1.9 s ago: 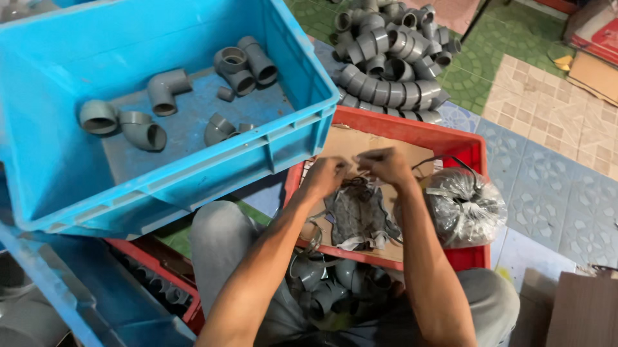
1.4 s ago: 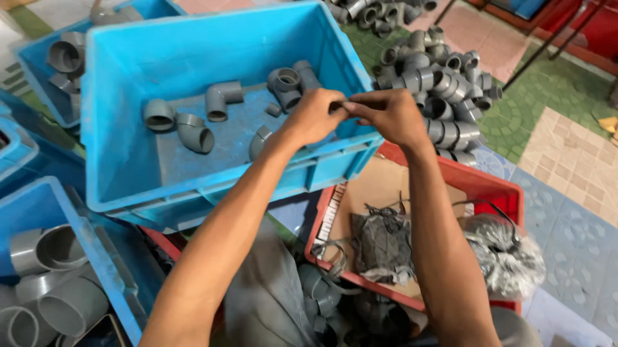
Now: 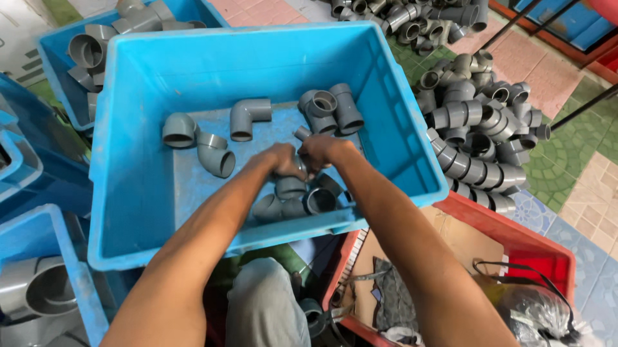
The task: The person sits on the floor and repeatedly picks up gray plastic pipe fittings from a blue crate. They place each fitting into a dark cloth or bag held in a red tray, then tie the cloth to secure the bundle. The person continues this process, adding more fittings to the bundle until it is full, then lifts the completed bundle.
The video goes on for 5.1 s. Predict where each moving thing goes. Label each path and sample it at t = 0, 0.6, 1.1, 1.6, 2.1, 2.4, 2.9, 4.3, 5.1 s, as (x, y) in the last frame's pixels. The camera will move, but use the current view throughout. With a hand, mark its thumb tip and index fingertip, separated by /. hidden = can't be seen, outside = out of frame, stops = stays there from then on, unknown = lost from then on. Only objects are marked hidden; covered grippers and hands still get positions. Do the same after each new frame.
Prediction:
gray PVC elbow fitting: (292, 181) (356, 166) (400, 209) (397, 289) (381, 268) (382, 257) (378, 264) (384, 282) (381, 283)
gray tying strap: (338, 307) (338, 307) (338, 307) (338, 307) (341, 313) (360, 316) (353, 304) (405, 309) (429, 344)
left hand: (316, 192)/(297, 171) (372, 179)/(354, 154) (439, 241)/(407, 194) (414, 313)/(393, 272) (399, 289)/(370, 263) (402, 267)/(366, 250) (398, 277)/(362, 260) (402, 285)/(369, 277) (395, 291)/(363, 278)
right hand: (308, 185)/(305, 169) (380, 185)/(377, 153) (434, 244)/(430, 190) (417, 324)/(420, 278) (350, 318)/(338, 309) (375, 306)/(373, 305) (392, 294)/(390, 302) (395, 315)/(403, 304) outside/(420, 346)

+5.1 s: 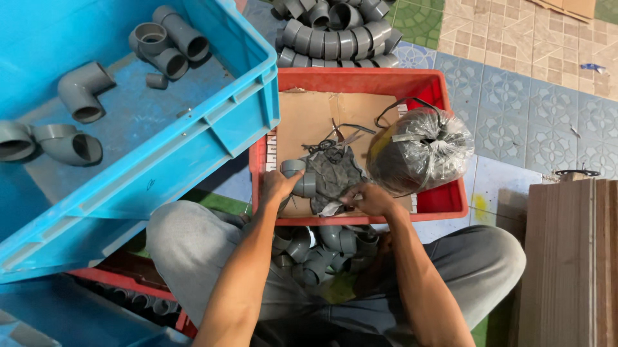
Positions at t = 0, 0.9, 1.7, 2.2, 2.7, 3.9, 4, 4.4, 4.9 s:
gray PVC elbow fitting: (298, 178) (309, 185) (311, 177) (314, 178) (317, 182) (311, 182) (310, 183) (306, 183) (305, 195)
gray tying strap: (346, 200) (359, 198) (342, 185) (352, 188) (346, 188) (344, 189) (337, 189) (333, 188) (321, 175)
left hand: (306, 176)/(283, 183) (323, 186)/(299, 169) (302, 191)/(299, 162) (309, 195)/(303, 165) (312, 199)/(305, 166) (319, 202)/(307, 176) (317, 201)/(305, 177) (293, 195)/(284, 180) (288, 176)/(284, 172)
right hand: (342, 209)/(342, 207) (358, 208)/(356, 203) (327, 199)/(336, 183) (361, 181)/(361, 182) (353, 193)/(352, 191) (344, 197)/(347, 192) (336, 201)/(340, 190) (343, 195)/(346, 191) (317, 183)/(318, 173)

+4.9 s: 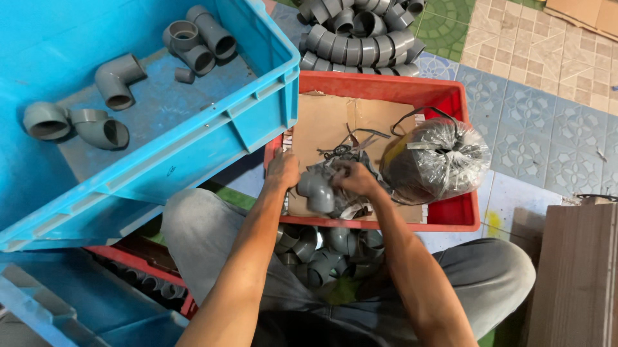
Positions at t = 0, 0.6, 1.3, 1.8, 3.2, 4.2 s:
gray PVC elbow fitting: (317, 193) (339, 231) (332, 245) (332, 245) hidden hidden
gray tying strap: (333, 173) (321, 186) (332, 187) (332, 176) (272, 205) (272, 205)
left hand: (301, 173)/(297, 169) (298, 165)/(301, 166) (306, 172)/(305, 159) (310, 180)/(309, 182) (255, 80)/(262, 77) (52, 118)/(50, 116)
right hand: (329, 181)/(331, 172) (331, 220)/(325, 218) (325, 191)/(333, 200) (323, 176)/(346, 175) (265, 82)/(277, 55) (87, 126)/(83, 104)

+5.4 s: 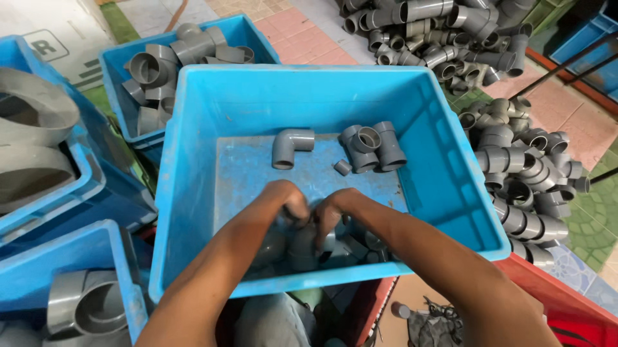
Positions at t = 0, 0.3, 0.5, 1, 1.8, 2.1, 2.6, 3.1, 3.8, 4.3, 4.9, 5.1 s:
gray PVC elbow fitting: (304, 243) (322, 240) (344, 232) (460, 267) outside (423, 335) outside outside outside outside outside outside
left hand: (309, 238)/(299, 231) (329, 247)/(323, 233) (354, 252)/(344, 223) (491, 290)/(457, 260) outside outside/(413, 328) outside outside outside outside/(407, 342) outside outside
right hand: (315, 258)/(318, 232) (338, 260)/(336, 240) (361, 259)/(352, 237) (494, 298)/(480, 271) outside outside outside outside outside outside outside outside

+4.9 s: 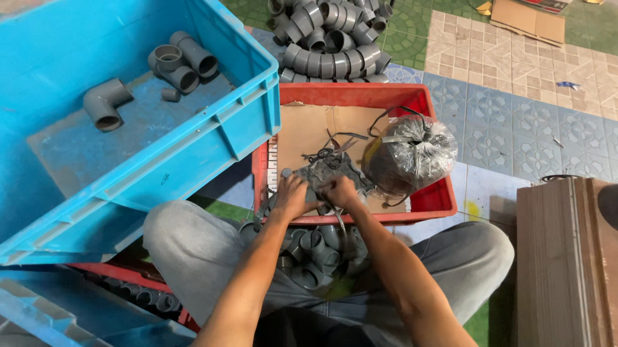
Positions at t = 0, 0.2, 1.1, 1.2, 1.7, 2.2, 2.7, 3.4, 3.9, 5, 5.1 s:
gray PVC elbow fitting: (309, 196) (310, 194) (305, 187) (302, 188) (309, 174) (308, 172) (308, 181) (306, 180) (304, 181) (304, 231) (316, 237)
gray tying strap: (338, 216) (332, 209) (377, 208) (374, 207) (356, 216) (352, 215) (340, 204) (334, 201) (327, 192) (302, 184) (294, 179)
left hand: (324, 208)/(309, 190) (329, 191)/(320, 195) (309, 207)/(299, 180) (308, 208)/(299, 182) (308, 197)/(295, 167) (312, 189)/(293, 171) (308, 207)/(294, 183) (309, 198)/(294, 179) (282, 200)/(280, 190) (302, 157)/(302, 154) (287, 150)/(287, 147)
right hand: (325, 191)/(319, 189) (319, 176)/(321, 173) (361, 188)/(366, 188) (369, 193)/(368, 194) (344, 197)/(342, 188) (344, 186)/(342, 184) (329, 193)/(330, 189) (332, 196)/(331, 191) (323, 199)/(324, 194) (305, 220)/(301, 220) (301, 219)/(305, 229)

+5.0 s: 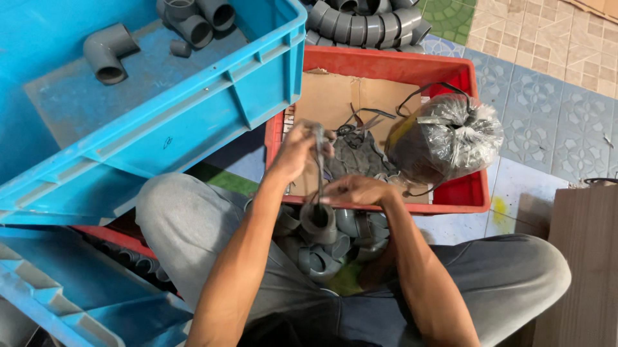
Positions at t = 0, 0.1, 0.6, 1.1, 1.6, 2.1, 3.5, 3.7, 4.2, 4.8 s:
gray PVC elbow fitting: (319, 220) (332, 228) (332, 198) (330, 216) (314, 236) (299, 233) hidden hidden hidden hidden
gray PVC elbow fitting: hidden hidden hidden hidden hidden hidden (108, 150) (109, 154) (123, 165) (142, 171)
gray PVC elbow fitting: hidden hidden hidden hidden hidden hidden (169, 105) (157, 107) (183, 119) (173, 115)
gray tying strap: (320, 166) (311, 159) (343, 131) (320, 160) (318, 159) (315, 163) (306, 176) stops
left hand: (322, 135)/(322, 131) (305, 125)/(306, 122) (348, 165)/(345, 177) (322, 138)/(328, 150) (339, 169)/(332, 173) (317, 186)/(305, 178) (106, 116)/(101, 120) (128, 153)/(114, 150) (153, 171)/(144, 164) (165, 170)/(160, 160)
right hand: (319, 207)/(314, 207) (315, 206)/(318, 217) (335, 152)/(328, 155) (315, 239)/(310, 216) (316, 206)/(314, 206) (321, 193)/(323, 188) (144, 116)/(131, 111) (141, 135)/(130, 117) (185, 115)/(173, 99) (168, 127)/(179, 101)

